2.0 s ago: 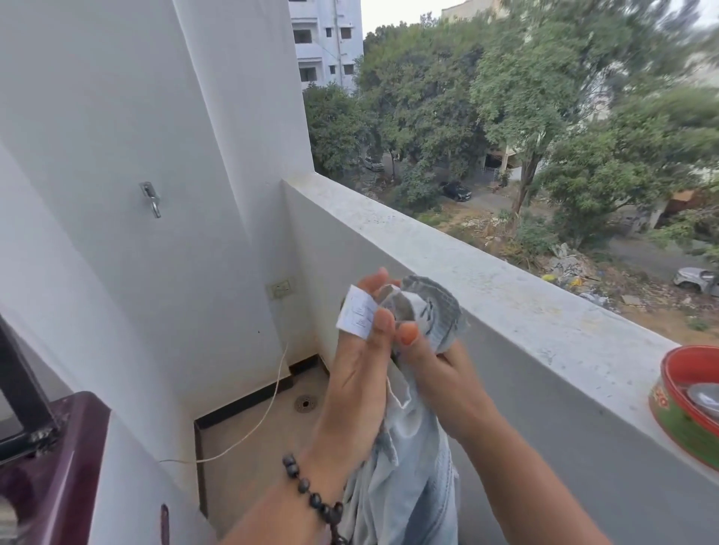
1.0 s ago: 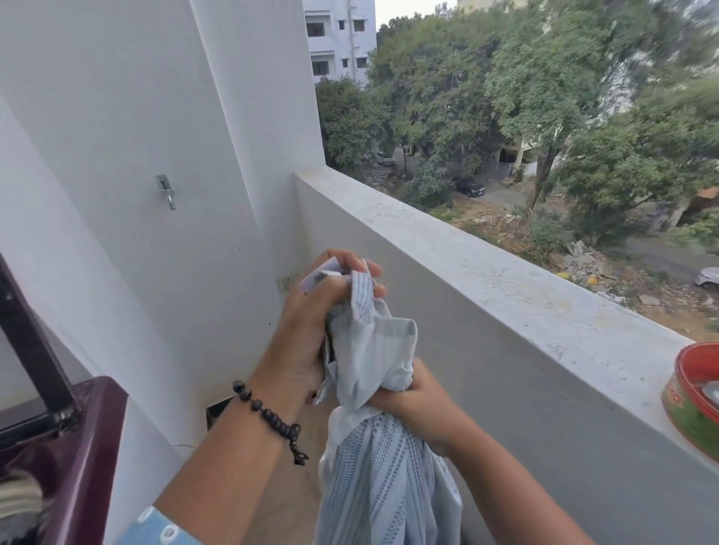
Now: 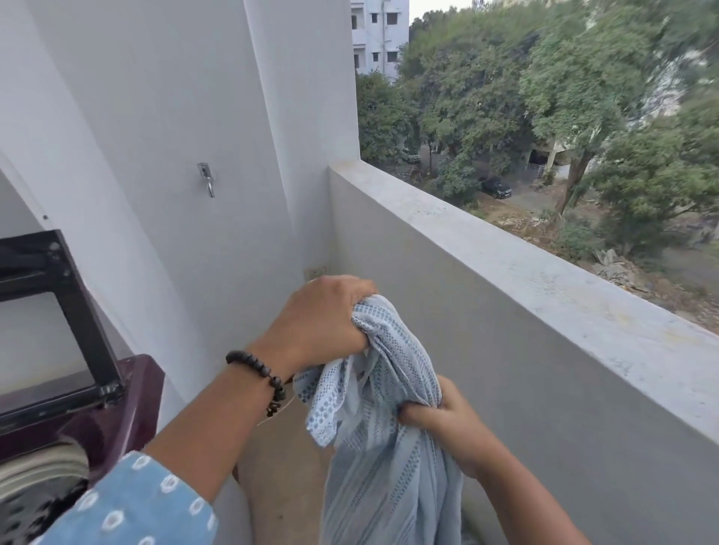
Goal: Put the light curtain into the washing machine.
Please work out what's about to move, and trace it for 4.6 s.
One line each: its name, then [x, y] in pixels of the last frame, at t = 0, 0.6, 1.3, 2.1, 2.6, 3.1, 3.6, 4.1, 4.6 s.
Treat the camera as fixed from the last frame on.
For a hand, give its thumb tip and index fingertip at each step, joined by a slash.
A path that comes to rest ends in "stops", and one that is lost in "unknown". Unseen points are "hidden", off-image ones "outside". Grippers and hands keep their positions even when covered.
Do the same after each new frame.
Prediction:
light grey-blue patterned curtain: [384, 421] [371, 407] [378, 421] [345, 437] [333, 457] [315, 375] [320, 348] [315, 373] [401, 404]
left hand: [370, 326]/[369, 317] [346, 312]/[352, 300] [315, 324]/[316, 282] [306, 343]/[315, 297] [328, 395]/[332, 269] [294, 311]/[294, 263] [278, 295]/[285, 276] [283, 290]/[290, 277] [338, 382]/[304, 265]
right hand: [401, 419]/[390, 397] [376, 403]/[362, 373] [389, 338]/[388, 306] [349, 370]/[353, 345] [325, 376]/[321, 313] [309, 393]/[339, 319] [356, 349]/[363, 341] [288, 400]/[346, 320] [404, 387]/[400, 346]

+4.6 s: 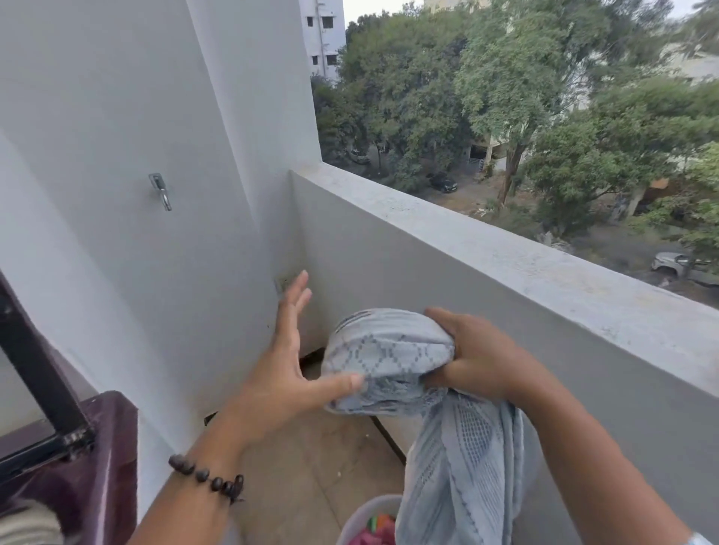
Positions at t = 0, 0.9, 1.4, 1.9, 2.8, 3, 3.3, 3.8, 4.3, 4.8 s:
light grey-blue patterned curtain: [425, 399] [445, 363] [431, 357] [439, 337] [470, 345] [463, 327] [457, 328] [431, 325] [429, 320] [481, 387]
left hand: [369, 386]/[311, 269] [419, 332]/[368, 264] [395, 307]/[338, 246] [387, 283]/[338, 266] [469, 319]/[399, 238] [417, 277]/[366, 220] [406, 299]/[381, 254] [381, 289]/[358, 260] [385, 279]/[362, 267] [470, 408]/[402, 241]
right hand: [425, 382]/[414, 341] [453, 381]/[437, 321] [450, 361]/[438, 335] [453, 353]/[448, 289] [468, 348]/[465, 230] [492, 357]/[480, 242] [478, 341]/[461, 284] [481, 324]/[473, 291] [457, 357]/[449, 292] [468, 340]/[455, 312]

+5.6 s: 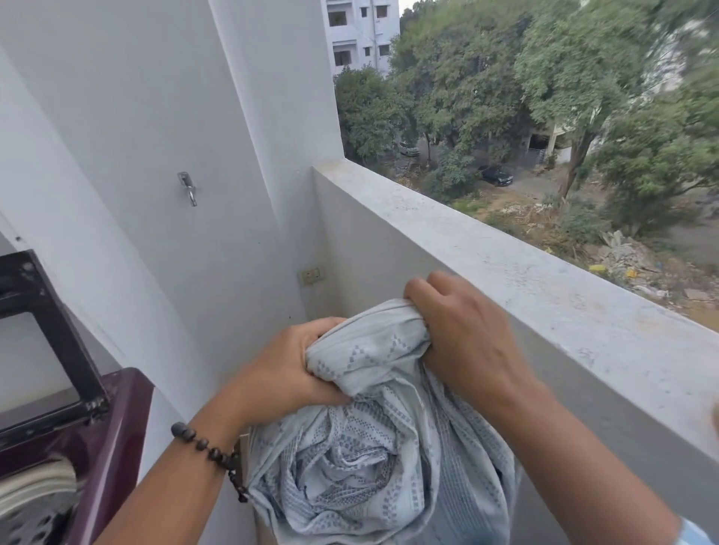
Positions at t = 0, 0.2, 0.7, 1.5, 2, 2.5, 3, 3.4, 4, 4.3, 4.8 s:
light grey-blue patterned curtain: [376, 433] [365, 419] [373, 403] [373, 366] [368, 352] [395, 410] [360, 377] [362, 369] [354, 363] [345, 339] [404, 386]
left hand: [355, 405]/[374, 335] [354, 374]/[353, 304] [352, 341]/[353, 279] [316, 287]/[300, 247] [313, 313]/[300, 287] [389, 381]/[371, 259] [305, 306]/[305, 246] [304, 302]/[311, 263] [257, 278]/[251, 247] [247, 282]/[272, 266] [386, 404]/[331, 220]
right hand: [424, 332]/[420, 313] [398, 334]/[409, 315] [413, 343]/[416, 308] [414, 387]/[405, 320] [396, 381]/[405, 315] [388, 362]/[366, 302] [418, 390]/[389, 338] [438, 295]/[442, 294] [436, 370]/[413, 276] [382, 389]/[397, 301] [388, 346]/[370, 280]

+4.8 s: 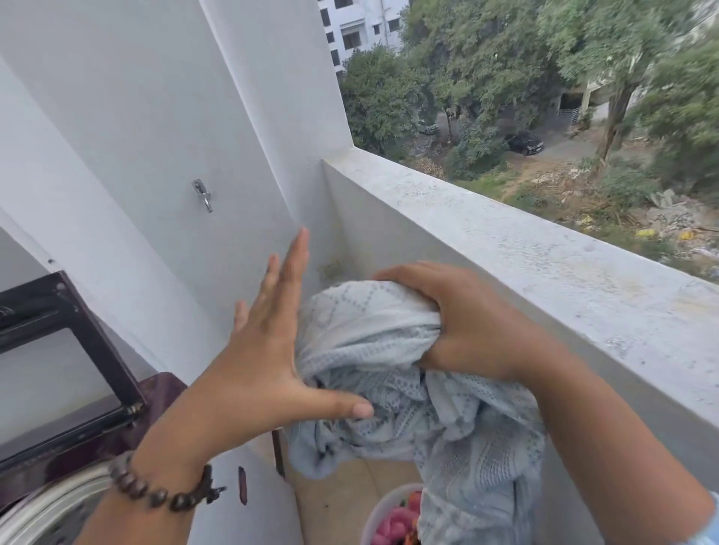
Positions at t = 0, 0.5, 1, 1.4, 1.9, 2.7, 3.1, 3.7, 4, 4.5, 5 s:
light grey-blue patterned curtain: [404, 393] [363, 378] [352, 355] [402, 398] [374, 384] [399, 429] [354, 361] [382, 380] [369, 404] [342, 348] [371, 357]
left hand: [377, 419]/[308, 225] [313, 317]/[252, 237] [275, 328]/[246, 273] [382, 418]/[335, 234] [346, 327]/[313, 249] [384, 384]/[355, 256] [304, 309]/[229, 240] [312, 437]/[250, 277] [361, 377]/[325, 298] [264, 313]/[208, 272] [282, 437]/[205, 306]
right hand: [386, 351]/[364, 282] [410, 402]/[399, 267] [421, 340]/[408, 278] [380, 352]/[355, 294] [429, 411]/[407, 275] [367, 361]/[337, 288] [414, 389]/[404, 271] [377, 329]/[362, 277] [340, 353]/[320, 287] [420, 390]/[396, 312] [396, 303]/[386, 245]

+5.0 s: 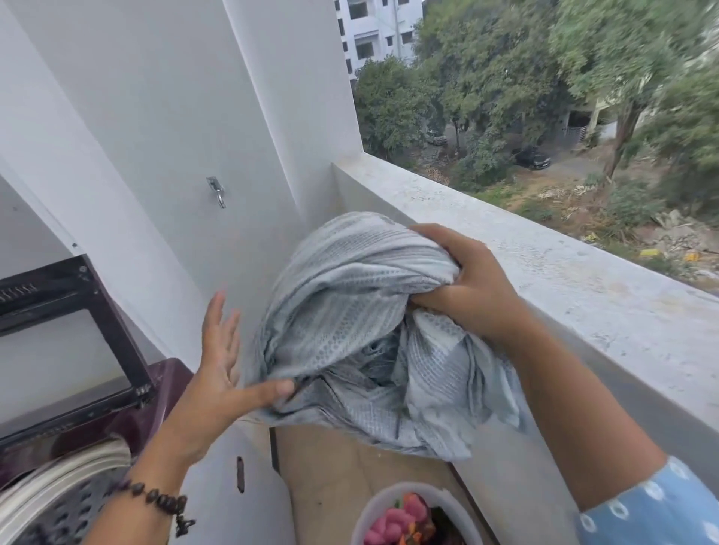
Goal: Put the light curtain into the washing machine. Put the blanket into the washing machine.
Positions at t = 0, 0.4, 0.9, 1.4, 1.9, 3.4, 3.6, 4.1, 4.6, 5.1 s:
light grey-blue patterned curtain: [376, 337] [372, 396] [282, 385] [105, 434] outside outside outside outside stops
left hand: [296, 398]/[228, 284] [340, 381]/[297, 301] [214, 366]/[182, 325] [69, 416]/[27, 389] outside outside outside [25, 534]/outside [28, 519]/outside [84, 478]/[44, 456]
right hand: [401, 289]/[395, 237] [355, 344]/[328, 280] [362, 373]/[352, 312] [207, 396]/[213, 358] [20, 454]/[47, 414] outside outside outside/[48, 511] [34, 533]/[50, 485] [82, 487]/[100, 437]

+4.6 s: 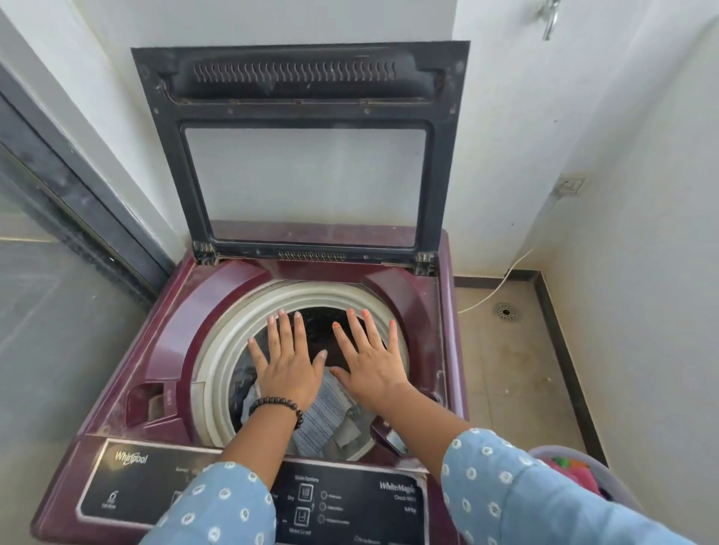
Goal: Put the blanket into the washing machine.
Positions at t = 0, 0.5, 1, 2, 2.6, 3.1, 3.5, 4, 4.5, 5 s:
brown, orange and pink floral blanket: [575, 474] [575, 474] [575, 474] [575, 474] [585, 514] [637, 518] outside outside outside outside
left hand: [322, 344]/[292, 312] [411, 346]/[380, 304] [616, 420]/[582, 359] [588, 531]/[575, 490] [562, 519]/[557, 483] [621, 530]/[613, 507] outside outside outside outside
right hand: [330, 362]/[337, 319] [418, 358]/[428, 308] [603, 418]/[627, 379] [584, 534]/[592, 518] [571, 514]/[560, 499] [635, 522]/[628, 511] outside/[718, 511] outside outside outside

